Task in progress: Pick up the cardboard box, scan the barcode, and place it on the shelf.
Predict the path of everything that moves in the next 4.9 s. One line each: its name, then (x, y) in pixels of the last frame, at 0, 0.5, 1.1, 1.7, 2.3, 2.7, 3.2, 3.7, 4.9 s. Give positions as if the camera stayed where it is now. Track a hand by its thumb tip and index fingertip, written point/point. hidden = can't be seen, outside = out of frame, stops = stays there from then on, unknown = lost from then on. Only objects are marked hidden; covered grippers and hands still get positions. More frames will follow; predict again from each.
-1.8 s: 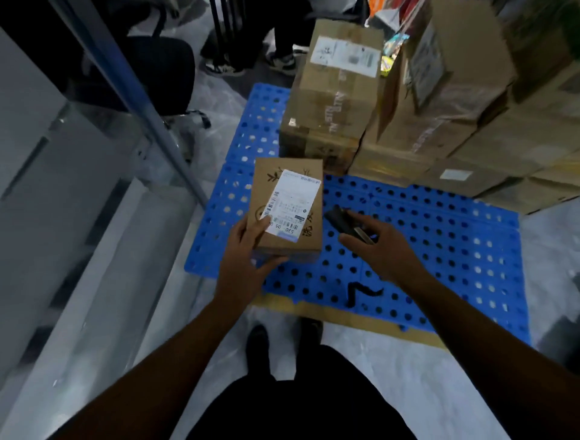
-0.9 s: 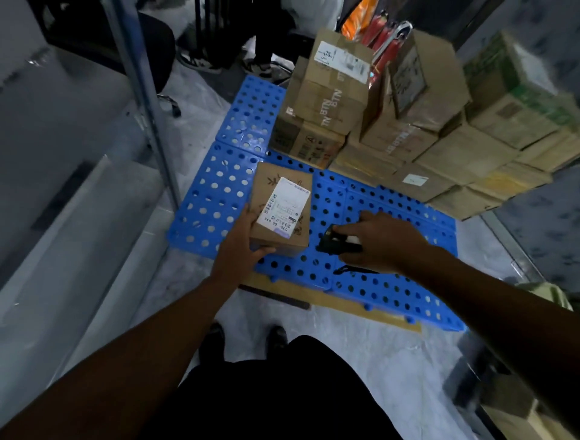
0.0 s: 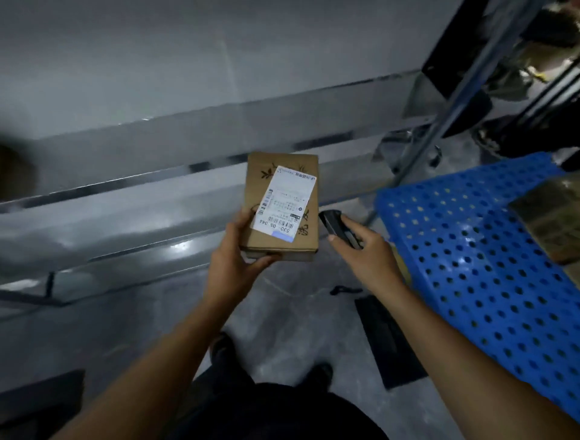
black handheld barcode scanner: (339, 229) (115, 212) (57, 169) (57, 158) (243, 276) outside outside outside outside
cardboard box with leaf print: (282, 205) (54, 208) (10, 170) outside hidden hidden hidden hidden hidden
cardboard box with green tape: outside outside outside outside outside outside outside outside (540, 365)
left hand: (280, 258)/(251, 210) (44, 259)/outside (10, 203)/outside (30, 193)/outside (183, 266)/(194, 214) outside/(486, 378) outside outside (491, 401)/(522, 365)
right hand: (330, 236)/(339, 215) (102, 224)/(114, 198) (46, 178)/(62, 159) (46, 167)/(64, 146) (221, 282)/(264, 261) outside outside outside outside

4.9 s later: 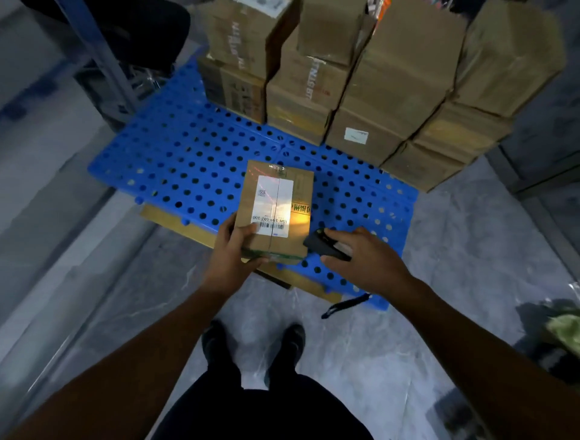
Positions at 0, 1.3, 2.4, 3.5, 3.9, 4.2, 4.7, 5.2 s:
black handheld barcode scanner: (326, 245) (226, 237) outside outside outside outside (324, 315) (479, 185)
cardboard box with green tape: (275, 210) (143, 257) hidden outside outside hidden hidden hidden
left hand: (263, 262)/(253, 223) (171, 309)/(121, 285) outside outside outside outside (239, 335)/(235, 257) (403, 153)/(400, 98)
right hand: (322, 256)/(326, 225) (216, 249)/(224, 218) outside outside outside outside (305, 327)/(338, 288) (459, 186)/(492, 166)

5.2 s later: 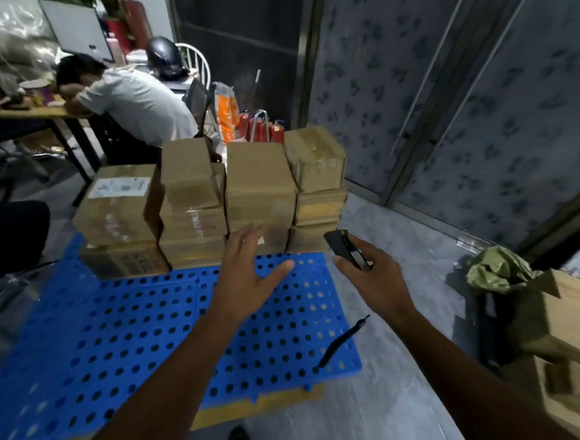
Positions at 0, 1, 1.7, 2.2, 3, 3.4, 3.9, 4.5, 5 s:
black handheld barcode scanner: (347, 249) (377, 191) (358, 331) (356, 329) (328, 330) (324, 333) (306, 337) (322, 343) outside
narrow cardboard box with QR label: (314, 158) (323, 153) (312, 312) (311, 311) (276, 326) (269, 317) (255, 326) (239, 345) outside
left hand: (290, 259)/(267, 222) (331, 179)/(312, 154) (322, 356)/(301, 324) (343, 348)/(312, 307) (290, 372)/(251, 340) (283, 357)/(254, 340) (276, 360)/(238, 333) (271, 381)/(230, 358) outside
right hand: (337, 257)/(347, 233) (373, 195)/(372, 181) (355, 340)/(353, 322) (354, 337)/(354, 318) (328, 340)/(325, 316) (322, 344)/(320, 319) (306, 351)/(297, 320) (327, 362)/(304, 323) outside

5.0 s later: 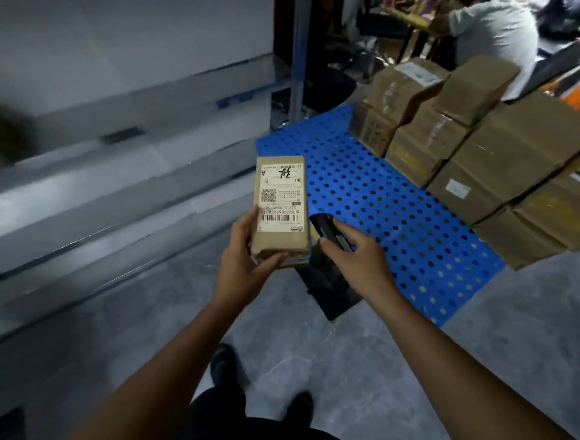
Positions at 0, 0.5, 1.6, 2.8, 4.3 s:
black handheld barcode scanner: (331, 232) (118, 194) (32, 109) (300, 127) (390, 119)
narrow cardboard box with QR label: (281, 209) (75, 192) (10, 124) hidden hidden
cardboard box with lettered tape: (405, 89) (405, 89) (405, 89) (405, 89) (373, 73)
left hand: (285, 256)/(257, 210) (69, 230)/(9, 190) (43, 139)/outside (270, 116)/(274, 90) (349, 100)/(354, 81)
right hand: (320, 238)/(332, 216) (102, 202)/(122, 180) (22, 110)/(30, 105) (285, 126)/(312, 120) (380, 116)/(403, 117)

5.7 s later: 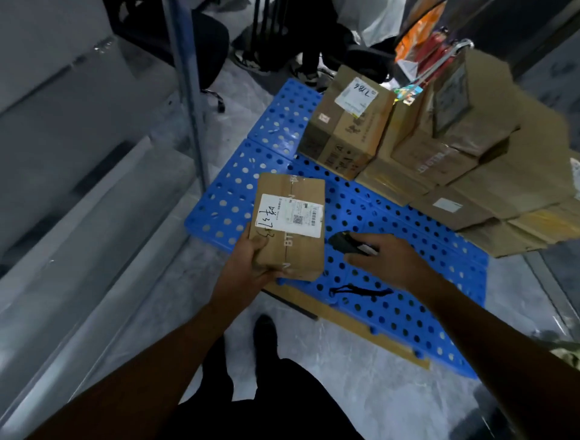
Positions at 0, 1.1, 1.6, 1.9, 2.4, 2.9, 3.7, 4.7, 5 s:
black handheld barcode scanner: (352, 245) outside outside outside (308, 224) (373, 205) (364, 175) (365, 198) (258, 230)
cardboard box with lettered tape: (288, 224) outside outside outside stops
cardboard box marked 7786: (347, 122) (347, 122) (347, 122) (347, 122) (347, 122) (347, 122) (325, 161) (274, 177) (154, 227)
left hand: (289, 276)/(271, 241) outside outside outside (258, 257)/(225, 217) (327, 175)/(314, 142) (300, 198)/(305, 157) (280, 248)/(262, 207) (184, 312)/(134, 283)
right hand: (344, 254)/(348, 231) outside outside outside (297, 237)/(305, 210) (365, 206)/(377, 194) (355, 179)/(365, 165) (359, 210)/(357, 180) (254, 243)/(250, 212)

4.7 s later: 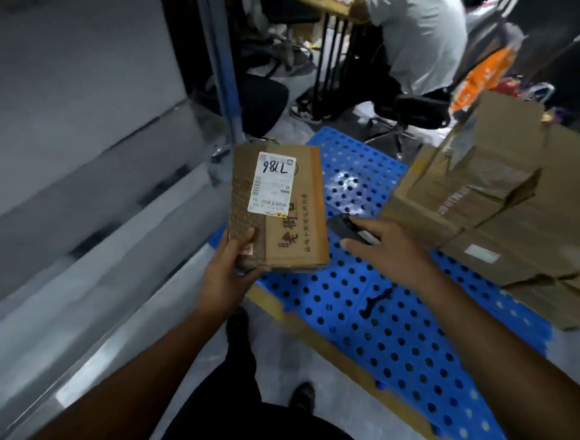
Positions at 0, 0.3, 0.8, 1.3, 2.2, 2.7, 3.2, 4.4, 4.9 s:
black handheld barcode scanner: (352, 230) (245, 249) (63, 254) (36, 251) (425, 205) (521, 192) (557, 223) (398, 297) (411, 305)
cardboard box marked 7786: (278, 207) (162, 239) outside outside hidden hidden hidden hidden hidden
slim cardboard box with handwritten label: (497, 145) (497, 145) (497, 145) (497, 145) (497, 145) (491, 141) (482, 140) (351, 265) (374, 268)
left hand: (268, 270)/(255, 230) (171, 312)/(134, 277) outside (6, 313)/outside (370, 200)/(367, 158) (494, 172)/(497, 125) (484, 181)/(478, 130) (348, 311)/(358, 265) (350, 304)/(356, 274)
right hand: (341, 240)/(348, 213) (236, 259)/(243, 233) (53, 268)/(55, 249) (25, 263)/(27, 248) (413, 205)/(436, 190) (506, 187)/(543, 186) (541, 217)/(579, 214) (389, 301)/(404, 286) (401, 316)/(418, 285)

